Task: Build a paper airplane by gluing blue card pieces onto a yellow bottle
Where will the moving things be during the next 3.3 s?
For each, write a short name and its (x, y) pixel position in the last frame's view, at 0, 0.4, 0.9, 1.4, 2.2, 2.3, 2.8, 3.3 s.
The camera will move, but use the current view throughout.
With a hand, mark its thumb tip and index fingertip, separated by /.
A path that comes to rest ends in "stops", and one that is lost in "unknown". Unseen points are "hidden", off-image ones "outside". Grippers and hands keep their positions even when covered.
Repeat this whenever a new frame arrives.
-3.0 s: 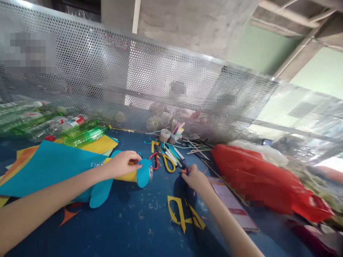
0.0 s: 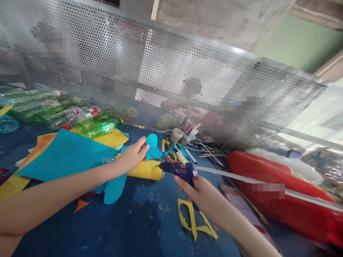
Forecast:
dark blue hot glue gun: (181, 170) (179, 168) hidden hidden (207, 177) (207, 178) (211, 187) hidden
small rounded blue card piece: (153, 146) (153, 147) (153, 147) (154, 147) (154, 151) (155, 153) (157, 158) (156, 158)
left hand: (149, 146)/(146, 149) (149, 146)/(147, 148) (149, 147)/(147, 149) (149, 147)/(146, 150) (152, 150)/(151, 151) (152, 151)/(151, 152) (153, 154)/(152, 155) (153, 155)/(153, 154)

